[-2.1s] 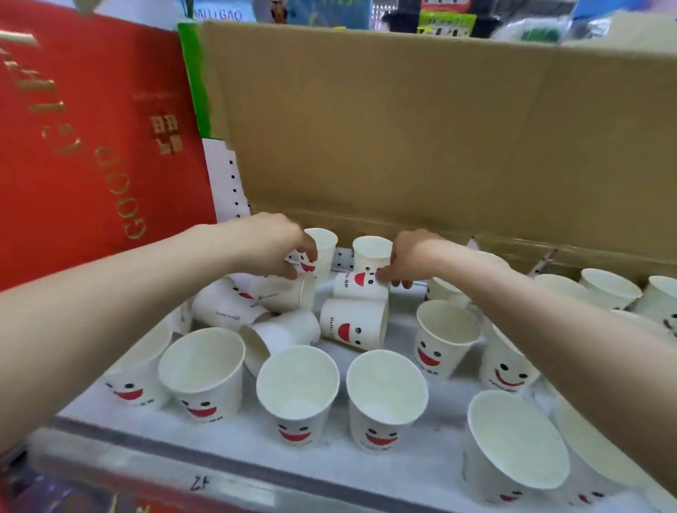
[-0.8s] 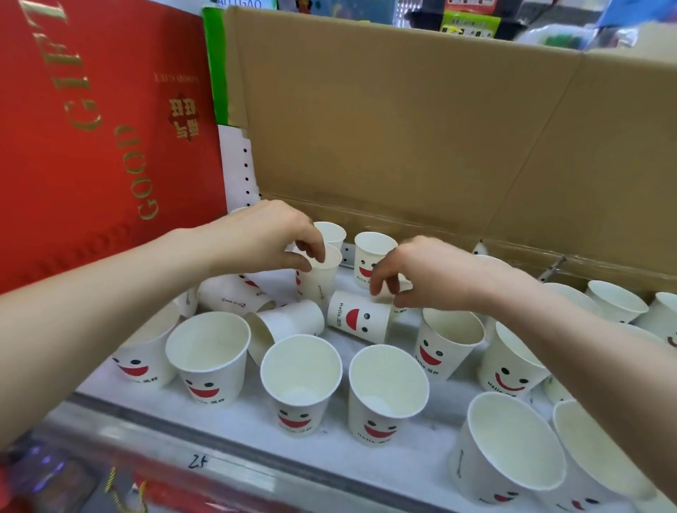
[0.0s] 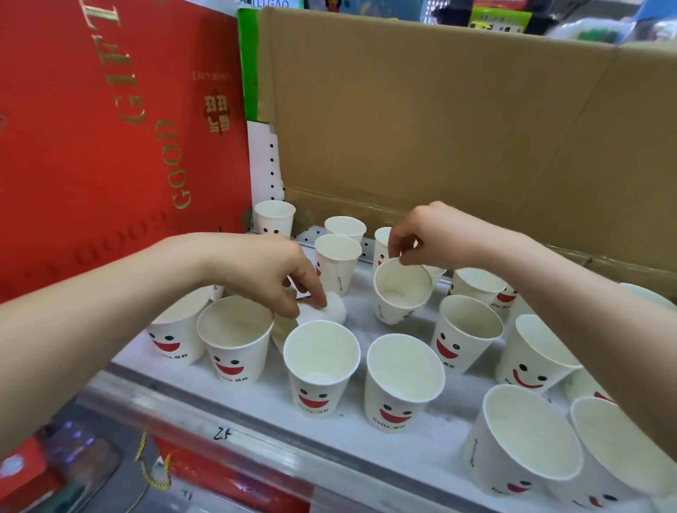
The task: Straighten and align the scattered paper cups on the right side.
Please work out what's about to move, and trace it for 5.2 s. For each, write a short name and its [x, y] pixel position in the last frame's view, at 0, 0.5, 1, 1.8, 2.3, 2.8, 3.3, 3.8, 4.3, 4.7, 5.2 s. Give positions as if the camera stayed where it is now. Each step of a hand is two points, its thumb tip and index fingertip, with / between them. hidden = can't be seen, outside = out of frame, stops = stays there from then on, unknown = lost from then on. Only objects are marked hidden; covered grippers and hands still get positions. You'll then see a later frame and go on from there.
white smiley paper cup: [401, 291] [405, 308] stops
white smiley paper cup: [310, 314] [316, 306] [319, 300] [332, 301] stops
white smiley paper cup: [259, 280] [259, 280] [259, 280] [259, 280] [280, 262] [301, 257] [311, 263] [311, 263] [306, 261] [254, 280] [238, 271]
white smiley paper cup: hidden hidden hidden [214, 276] [218, 271] [241, 261] [246, 264] [238, 254] [204, 245] stops
white smiley paper cup: [177, 328] [177, 328] [177, 328] [177, 328] [177, 328] [177, 328] [177, 328] [181, 317] [187, 305] [174, 311] [172, 315]
left hand: [297, 312]/[332, 308] [310, 294]/[327, 294] [322, 266]/[333, 267] [226, 257]/[231, 237] [217, 267]/[232, 239] [249, 255]/[251, 243] [242, 237]/[243, 224] [182, 327]/[203, 270] [200, 306]/[211, 246] [182, 318]/[200, 256] [179, 324]/[195, 261]
right hand: [406, 255]/[395, 257] [411, 278]/[418, 273] [406, 254]/[411, 253] [273, 242]/[260, 237] [276, 246]/[277, 242] [280, 244]/[289, 240] [286, 234]/[280, 228] [268, 250]/[265, 254] [294, 253]/[308, 246] [226, 267]/[240, 266] [279, 252]/[253, 263]

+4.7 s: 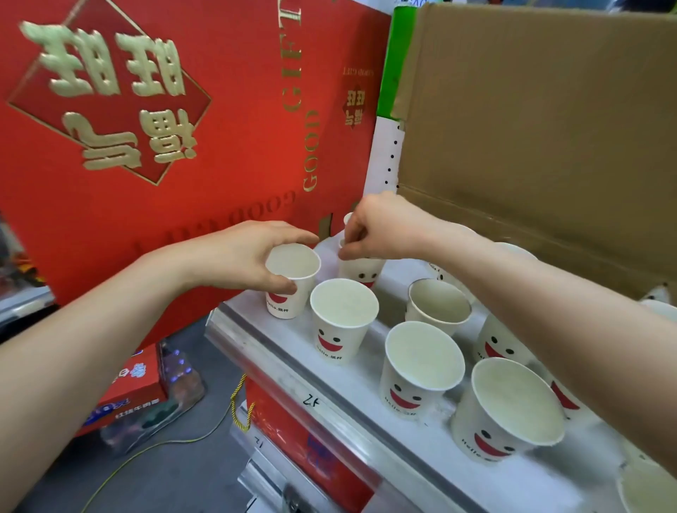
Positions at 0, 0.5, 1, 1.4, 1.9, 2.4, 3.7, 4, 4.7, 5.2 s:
white smiley paper cup: [460, 267] [460, 267] [460, 267] [460, 267] [460, 267] [460, 267] [422, 256] stops
white smiley paper cup: [437, 306] [437, 306] [437, 306] [437, 306] [437, 306] [437, 306] [409, 299] stops
white smiley paper cup: [363, 269] [351, 256] [334, 253] [337, 246] stops
white smiley paper cup: [342, 318] [342, 318] [342, 318] [342, 318] [342, 318] [342, 318] [342, 318] [342, 318] [346, 323] [352, 336]
white smiley paper cup: hidden hidden hidden hidden [451, 243] [433, 238] [439, 228] stops
left hand: [298, 288]/[320, 236] [294, 293]/[315, 240] [293, 300]/[319, 249] [310, 288]/[332, 229] [381, 227]/[391, 208] [398, 212]/[402, 204] [381, 296]/[397, 294] [372, 255]/[407, 253] [336, 337]/[342, 332] [341, 354]/[348, 349]
right hand: [340, 251]/[352, 252] [390, 247]/[362, 252] [358, 256]/[347, 250] [381, 231]/[361, 218] [451, 232]/[456, 229] [433, 233]/[433, 231] [449, 270]/[436, 269] [463, 266]/[426, 262] [421, 286]/[403, 285] [425, 293]/[419, 294]

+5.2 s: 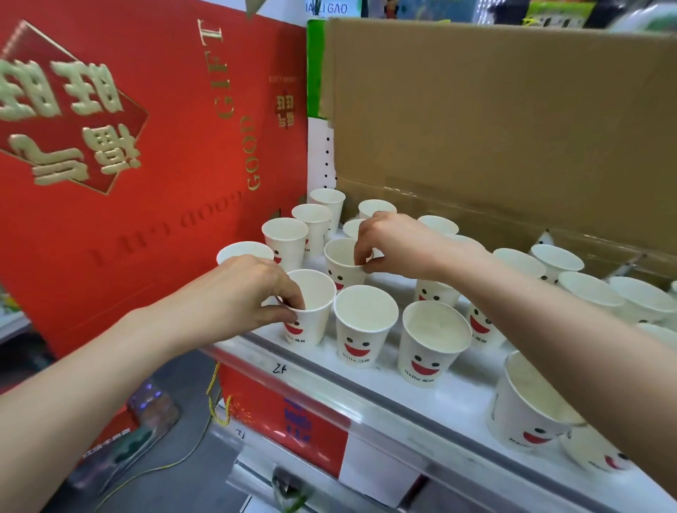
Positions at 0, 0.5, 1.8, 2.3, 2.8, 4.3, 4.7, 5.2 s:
white smiley paper cup: [436, 292] [436, 292] [432, 286] [426, 284] [426, 284] [406, 296] [407, 292] [414, 288]
white smiley paper cup: [345, 263] [354, 274] stops
white smiley paper cup: [364, 324] [364, 324] [364, 324] [364, 324] [364, 324] [374, 340] [383, 343] [386, 326]
white smiley paper cup: [433, 341] [433, 341] [433, 341] [433, 341] [428, 344] [377, 328] [386, 331] [388, 321]
left hand: [298, 320]/[303, 315] [308, 318]/[314, 296] [410, 289]/[417, 287] [403, 274]/[425, 265] [375, 279]/[377, 281] [379, 355]/[382, 345] [385, 357]/[392, 344] [480, 390]/[497, 345]
right hand: [364, 263]/[360, 264] [382, 248]/[360, 241] [442, 235]/[430, 237] [455, 229]/[445, 230] [414, 356]/[432, 348] [429, 291]/[420, 289] [429, 294]/[418, 288] [495, 289]/[503, 295]

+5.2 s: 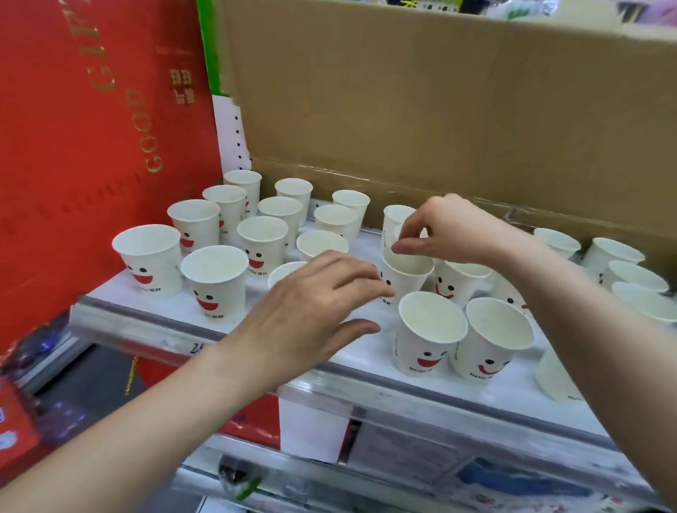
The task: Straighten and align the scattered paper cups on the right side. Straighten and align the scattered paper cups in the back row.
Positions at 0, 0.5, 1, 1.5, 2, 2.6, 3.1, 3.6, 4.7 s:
white smiley paper cup: [428, 332] [401, 321] [405, 329] [408, 329] [405, 316] stops
white smiley paper cup: [404, 275] [391, 264] [397, 268] [403, 268] [405, 279] stops
white smiley paper cup: [399, 219] [399, 219] [399, 219] [399, 219] [399, 219] [414, 215] stops
white smiley paper cup: hidden [455, 220] [455, 220] [455, 220] [455, 220] [461, 217] [483, 217] stops
left hand: [375, 326]/[385, 286] [395, 344]/[399, 332] [397, 340]/[408, 335] [399, 339]/[411, 324] [392, 208]/[406, 201] [399, 219]/[400, 218] [395, 214]/[399, 214] [396, 242]/[410, 238] [383, 229]/[402, 234]
right hand: [391, 244]/[400, 249] [411, 274]/[407, 273] [430, 277]/[418, 272] [437, 280]/[416, 273] [462, 213]/[444, 208] [459, 223]/[460, 225] [465, 218]/[457, 210] [427, 217]/[424, 213] [471, 199]/[450, 196]

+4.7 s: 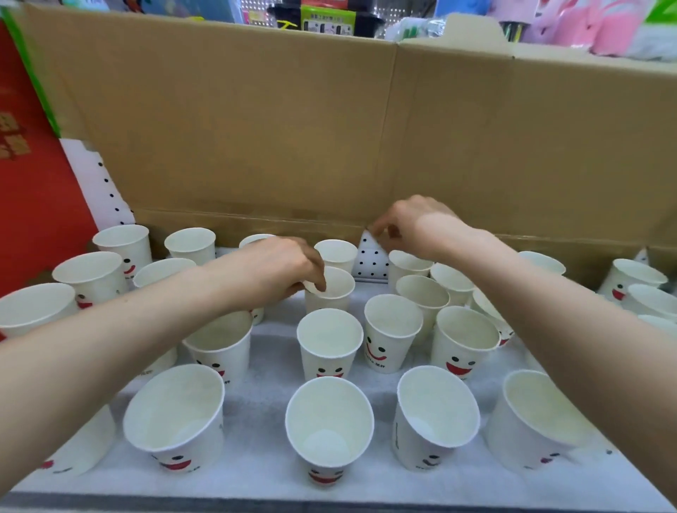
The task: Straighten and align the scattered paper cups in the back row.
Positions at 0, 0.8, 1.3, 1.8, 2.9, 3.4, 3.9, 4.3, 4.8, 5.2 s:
white smiley paper cup: [391, 331] [391, 331] [391, 331] [391, 331] [391, 331] [393, 336] [390, 329] [409, 323] [406, 310] [412, 312]
white smiley paper cup: [329, 289] [348, 296] stops
white smiley paper cup: [408, 269] [424, 261] [420, 260] [406, 259] [399, 260] stops
white smiley paper cup: [422, 300] [422, 300] [422, 300] [422, 300] [422, 300] [422, 300] [422, 313] [465, 311] [470, 313] [474, 313]
white smiley paper cup: [453, 285] [461, 284] [473, 272] [459, 272] [456, 264] stops
white smiley paper cup: [463, 342] [463, 342] [463, 342] [463, 342] [476, 341] [528, 344] [551, 349] stops
left hand: [299, 284]/[322, 286] [400, 268]/[392, 266] [403, 270]/[401, 267] [388, 261]/[382, 262] [415, 285]/[414, 280] [431, 317]/[423, 306] [400, 346]/[405, 328] [408, 316]/[403, 315] [406, 313]/[398, 307] [419, 317]/[410, 307]
right hand: [393, 235]/[371, 232] [454, 264]/[451, 255] [479, 245]/[486, 248] [459, 277]/[465, 269] [463, 304]/[469, 298] [517, 314]/[508, 308] [426, 317]/[422, 303] [509, 294]/[477, 306] [485, 309]/[486, 311] [487, 311]/[480, 310]

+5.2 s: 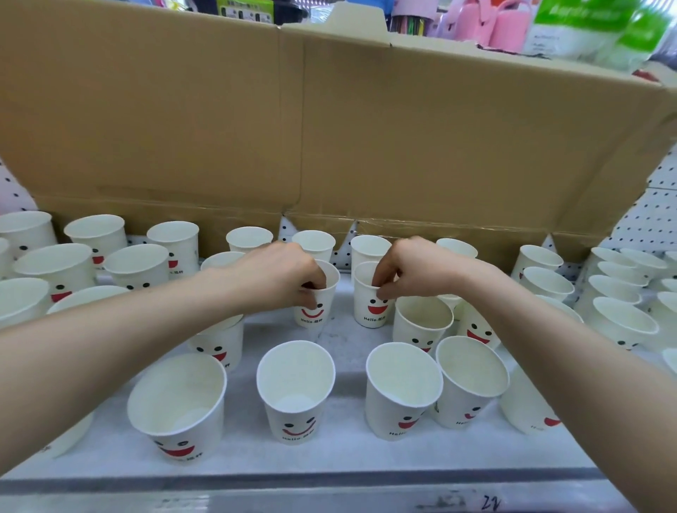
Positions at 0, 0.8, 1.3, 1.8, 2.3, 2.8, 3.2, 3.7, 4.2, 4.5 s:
white smiley paper cup: [295, 389] [295, 389] [295, 389] [295, 389] [295, 389] [295, 389] [305, 389] [304, 400] stops
white smiley paper cup: [422, 322] [360, 351] [361, 335] [325, 330] [317, 330] [327, 352] [327, 352] [327, 352] [327, 352] [316, 326]
white smiley paper cup: [422, 330] [361, 348] [351, 336] [315, 334] [313, 332] hidden hidden hidden hidden hidden
white smiley paper cup: [441, 315] [441, 315] [441, 315] [445, 300] [388, 324] [403, 347] [403, 347] [403, 347] [403, 347] [392, 332]
left hand: [315, 297]/[309, 289] [309, 331]/[329, 304] [343, 335]/[353, 327] [296, 327]/[307, 320] [294, 332]/[304, 331] [351, 419]/[327, 369] [325, 419]/[323, 408] [323, 434]/[324, 422] [311, 316]/[316, 298] [300, 305]/[297, 290]
right hand: [379, 290]/[375, 290] [350, 322]/[359, 325] [427, 302]/[420, 307] [451, 293]/[451, 294] [382, 329]/[388, 327] [390, 426]/[398, 386] [415, 413]/[414, 402] [413, 425]/[414, 413] [428, 295]/[432, 299] [399, 303]/[414, 312]

